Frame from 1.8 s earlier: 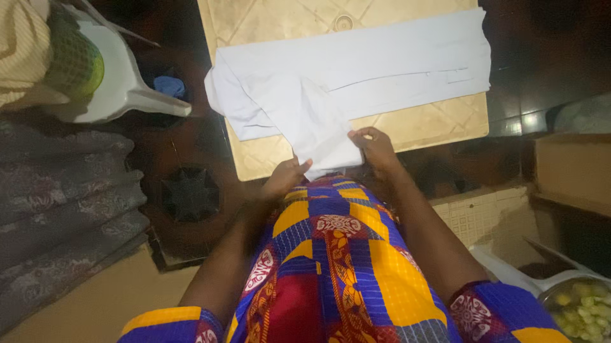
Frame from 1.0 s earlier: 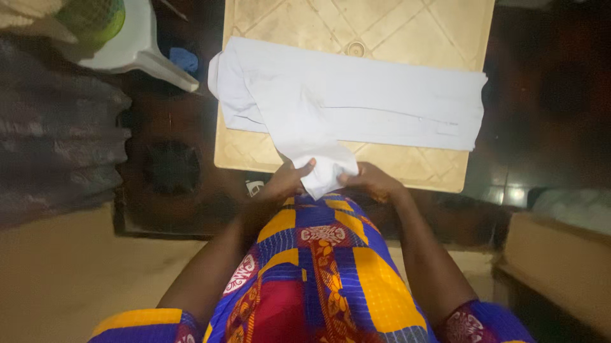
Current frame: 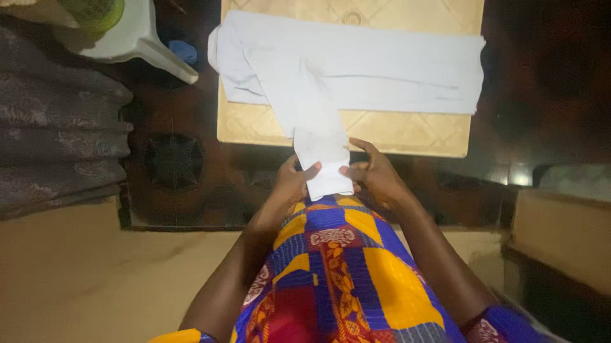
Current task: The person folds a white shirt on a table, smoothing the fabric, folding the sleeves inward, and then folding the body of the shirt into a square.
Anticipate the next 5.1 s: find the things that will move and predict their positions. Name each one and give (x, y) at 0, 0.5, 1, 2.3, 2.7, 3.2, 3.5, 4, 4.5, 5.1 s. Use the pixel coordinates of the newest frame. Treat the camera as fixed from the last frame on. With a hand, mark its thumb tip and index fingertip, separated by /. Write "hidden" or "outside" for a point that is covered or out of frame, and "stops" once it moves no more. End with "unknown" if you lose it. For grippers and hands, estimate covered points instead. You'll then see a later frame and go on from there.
white collared shirt: (339, 71) (336, 69) (330, 73) (349, 40) (344, 41) (344, 40) (341, 40) (344, 42) (349, 42) (359, 37)
left hand: (320, 163)/(311, 156) (308, 172)/(297, 157) (286, 150)/(293, 143) (285, 3)/(275, 8) (267, 3)/(261, 6) (324, 16)/(322, 1) (344, 49)/(326, 8) (372, 46)/(360, 11) (384, 43)/(366, 8) (389, 42)/(371, 6)
right hand: (343, 171)/(354, 141) (338, 196)/(323, 176) (332, 179)/(322, 164) (472, 41)/(478, 43) (471, 46)/(479, 46) (338, 34)/(351, 16) (352, 39)/(373, 11) (366, 34)/(389, 10) (468, 35)/(481, 38) (466, 28)/(485, 20)

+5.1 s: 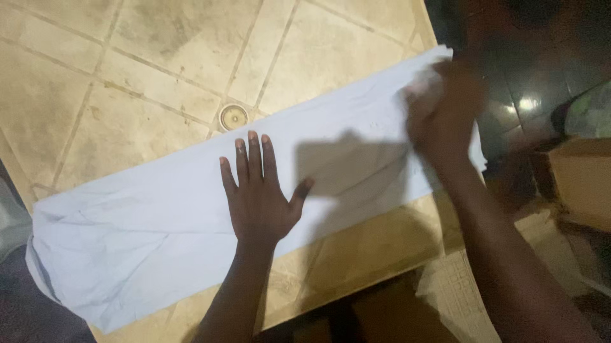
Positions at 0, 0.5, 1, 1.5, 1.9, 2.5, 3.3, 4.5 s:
white collared shirt: (267, 186) (267, 187) (264, 189) (263, 184) (261, 187) (273, 180) (267, 179) (248, 192)
left hand: (312, 178)/(261, 138) (312, 177)/(261, 136) (311, 172)/(260, 135) (308, 169)/(260, 128) (291, 167)/(261, 133) (125, 194)/(72, 174) (142, 187)/(91, 161) (267, 169)/(220, 135)
right hand: (409, 95)/(432, 74) (375, 118)/(398, 66) (309, 172)/(314, 115) (321, 141)/(333, 91) (279, 153)/(290, 107) (278, 152)/(292, 105) (265, 148)/(275, 103) (281, 136)/(298, 81)

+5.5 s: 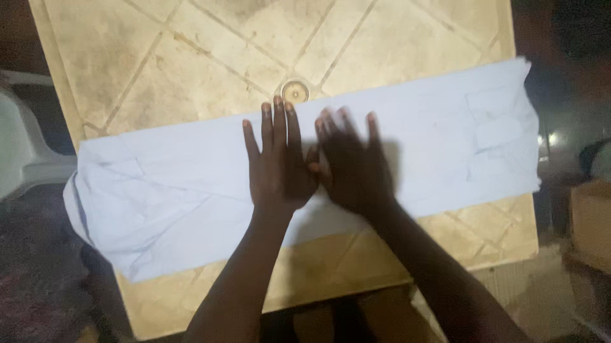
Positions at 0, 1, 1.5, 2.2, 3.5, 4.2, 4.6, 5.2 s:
white collared shirt: (305, 170) (317, 165) (312, 161) (319, 172) (253, 185) (46, 294) (186, 204) (248, 178)
left hand: (318, 153)/(286, 106) (246, 148)/(215, 111) (94, 141)/(33, 129) (179, 294)/(184, 285) (148, 271)/(153, 270) outside (229, 321)/(218, 313) (359, 263)/(357, 251)
right hand: (317, 164)/(331, 114) (311, 148)/(332, 103) (313, 142)/(333, 95) (358, 297)/(362, 273) (106, 181)/(87, 158) outside (220, 145)/(196, 135) (369, 96)/(354, 99)

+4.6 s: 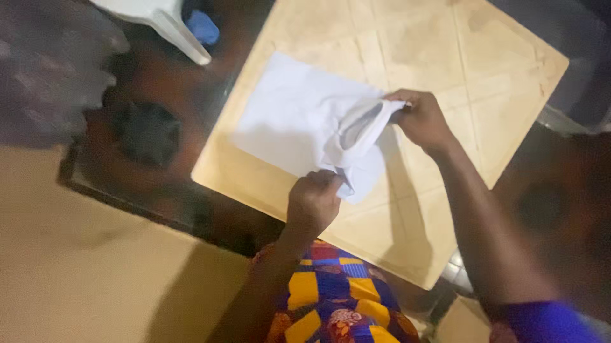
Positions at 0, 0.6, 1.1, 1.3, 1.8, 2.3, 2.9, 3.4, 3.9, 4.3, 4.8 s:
white collared shirt: (315, 124) (327, 138) (345, 136) (364, 151) (353, 153) (350, 154) (352, 151) (355, 154) (358, 158) stops
left hand: (335, 190)/(340, 182) (365, 226)/(368, 220) (330, 197)/(327, 188) (326, 163)/(321, 159) (330, 143)/(324, 112) (326, 140)/(326, 109) (327, 136)/(330, 107) (329, 136)/(329, 106) (333, 140)/(331, 110) (347, 177)/(346, 146) (339, 125)/(345, 105)
right hand: (384, 116)/(379, 104) (430, 152)/(421, 148) (414, 185)/(411, 183) (407, 189)/(404, 189) (391, 174)/(399, 175) (393, 172)/(400, 171) (339, 200)/(366, 178) (340, 189)/(358, 178) (330, 128)/(354, 108) stops

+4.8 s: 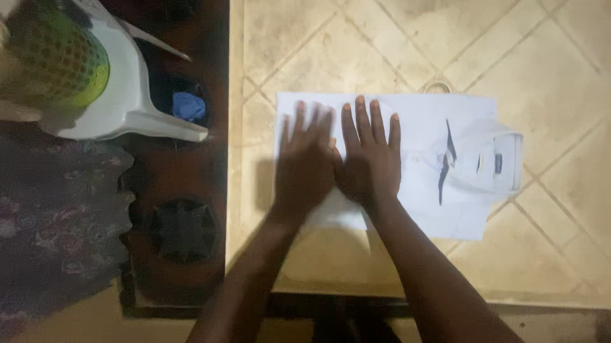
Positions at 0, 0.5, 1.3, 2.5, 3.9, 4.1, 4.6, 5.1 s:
white collared shirt: (391, 164) (392, 163) (387, 161) (376, 162) (376, 165) (382, 157) (387, 153) (380, 154)
left hand: (334, 144)/(328, 115) (342, 137)/(314, 94) (375, 147)/(340, 93) (349, 145)/(313, 90) (343, 141)/(309, 87) (340, 133)/(310, 85) (330, 168)/(311, 126) (339, 172)/(305, 132)
right hand: (330, 146)/(349, 106) (338, 141)/(354, 105) (412, 124)/(448, 83) (439, 119)/(478, 76) (412, 133)/(452, 95) (331, 194)/(361, 150) (318, 202)/(335, 165) (437, 248)/(475, 208)

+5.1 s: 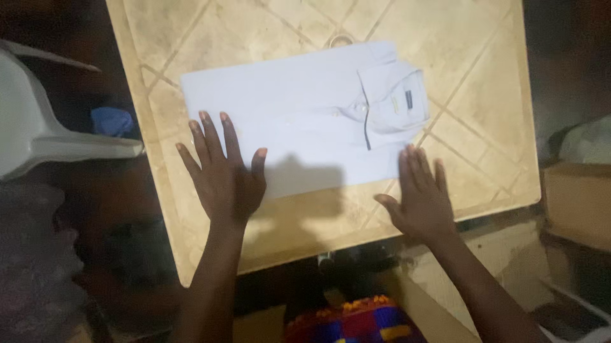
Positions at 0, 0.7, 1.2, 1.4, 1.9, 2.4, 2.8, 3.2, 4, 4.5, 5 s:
white collared shirt: (301, 122) (302, 123) (294, 124) (292, 127) (299, 133) (309, 131) (254, 37) outside (275, 47) (283, 34) (272, 34)
left hand: (265, 147)/(221, 116) (262, 147)/(216, 116) (254, 145)/(217, 109) (254, 144)/(213, 105) (199, 167)/(137, 165) (269, 187)/(276, 189) (179, 45)/(142, 41) outside (235, 152)/(225, 162) (276, 119)/(260, 81) (304, 115)/(263, 69)
right hand: (375, 198)/(400, 152) (290, 164)/(308, 112) (279, 149)/(299, 106) (280, 150)/(298, 103) (284, 140)/(298, 91) (282, 87)/(286, 60) outside unknown

